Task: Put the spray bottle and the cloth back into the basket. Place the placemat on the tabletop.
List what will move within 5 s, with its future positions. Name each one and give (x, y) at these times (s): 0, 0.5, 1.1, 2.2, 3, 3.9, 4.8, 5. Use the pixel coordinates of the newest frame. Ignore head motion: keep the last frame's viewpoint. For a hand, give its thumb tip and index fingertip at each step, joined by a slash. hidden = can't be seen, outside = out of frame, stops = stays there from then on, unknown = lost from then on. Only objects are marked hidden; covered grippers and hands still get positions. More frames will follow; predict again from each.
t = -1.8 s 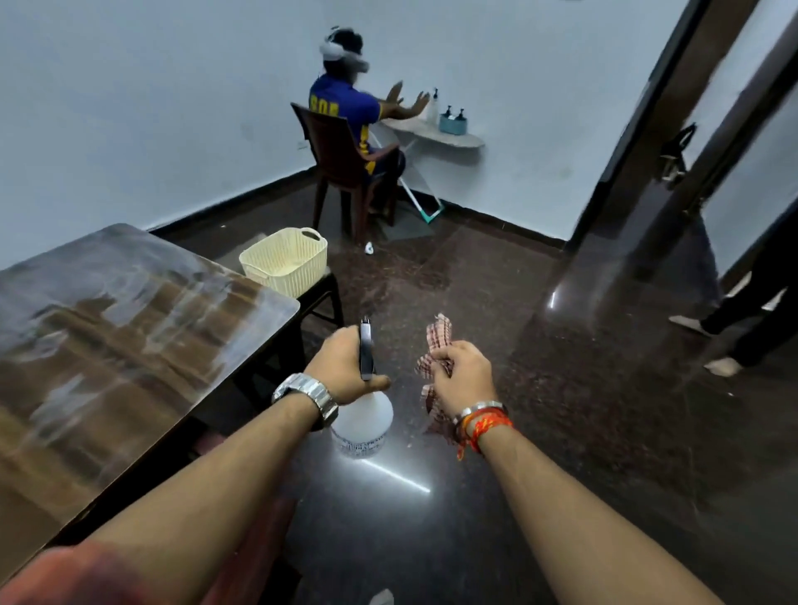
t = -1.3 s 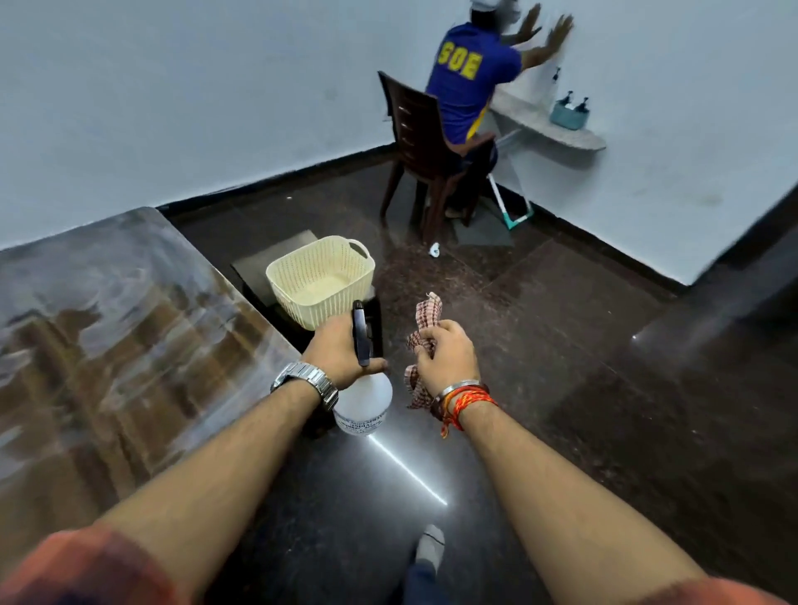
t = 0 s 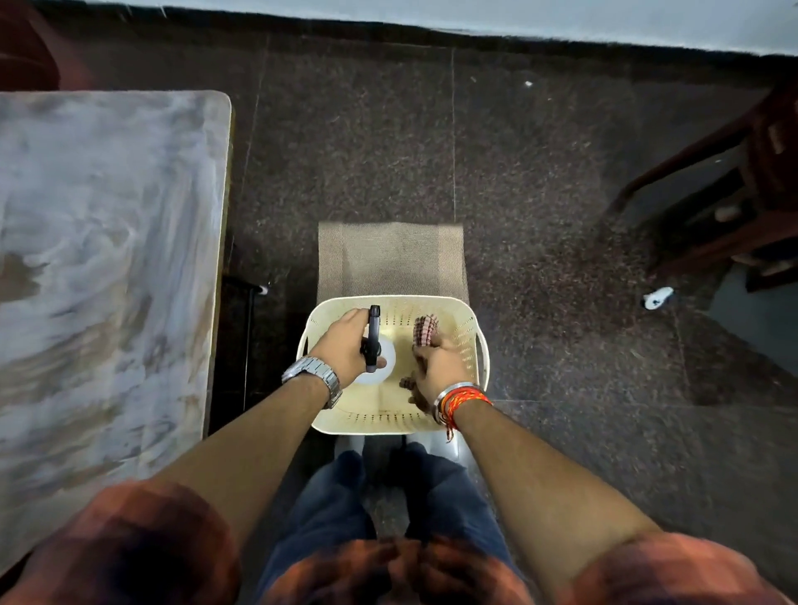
red checkered cloth: (423, 357) (419, 375) stops
brown woven placemat: (391, 264) (391, 264) (393, 265) outside outside outside outside outside
left hand: (375, 364)/(373, 332) (333, 280)/(348, 272) (371, 251)/(371, 214) outside outside outside outside outside
right hand: (418, 374)/(415, 357) (420, 280)/(423, 281) (416, 249)/(409, 211) outside outside outside outside outside

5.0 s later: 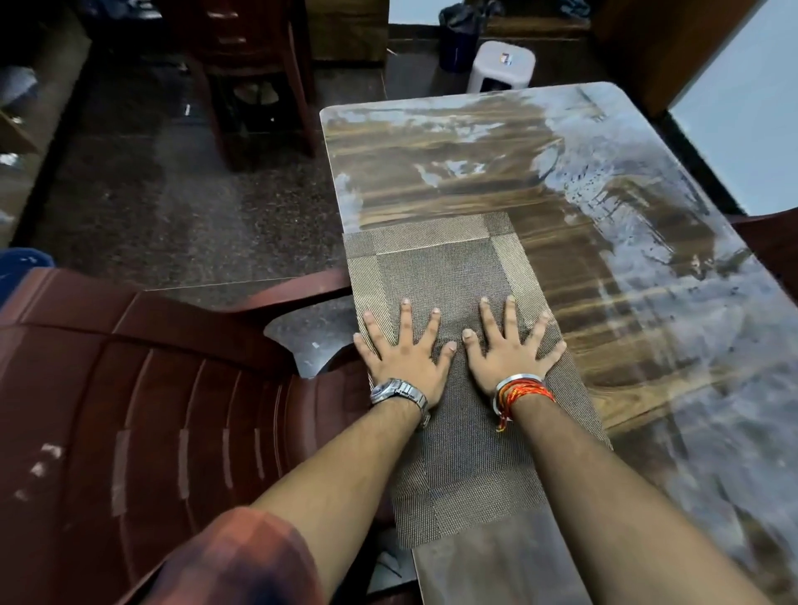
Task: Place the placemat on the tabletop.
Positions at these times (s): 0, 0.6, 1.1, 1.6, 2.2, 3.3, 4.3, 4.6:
brown woven placemat: (458, 369) (468, 370) (469, 376) (478, 363) stops
left hand: (452, 338)/(433, 306) (464, 343)/(442, 307) (472, 351)/(444, 310) outside outside outside unknown
right hand: (467, 330)/(485, 301) (478, 332)/(493, 301) (481, 337)/(504, 302) outside outside outside unknown

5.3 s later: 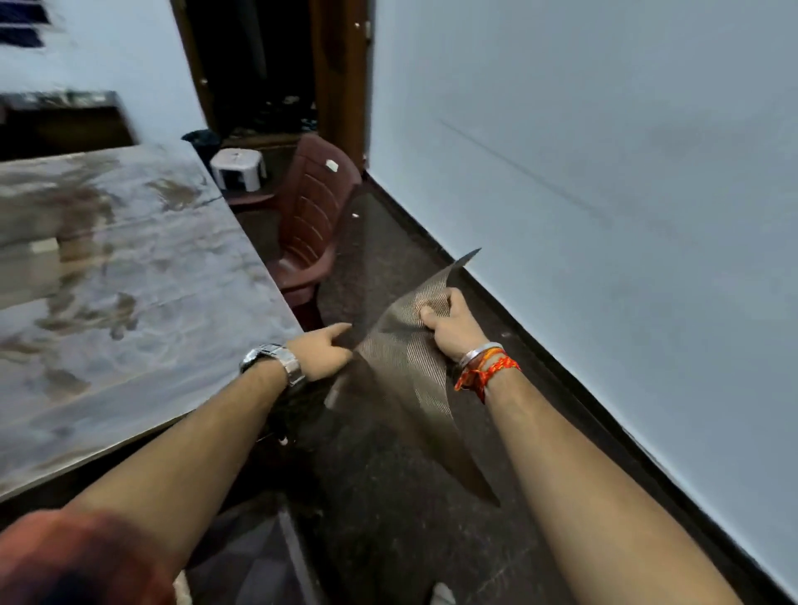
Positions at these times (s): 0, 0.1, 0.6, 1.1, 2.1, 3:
brown woven placemat: (405, 368) (401, 348) (326, 270) (242, 264) (205, 245) (197, 243)
left hand: (348, 356)/(348, 327) (338, 323)/(340, 334) (252, 261)/(240, 262) (201, 226)/(159, 247) (189, 208)/(152, 220) (184, 206)/(147, 213)
right hand: (422, 309)/(426, 302) (412, 282)/(418, 273) (337, 204)/(339, 200) (265, 224)/(270, 209) (199, 215)/(196, 208) (193, 212)/(194, 203)

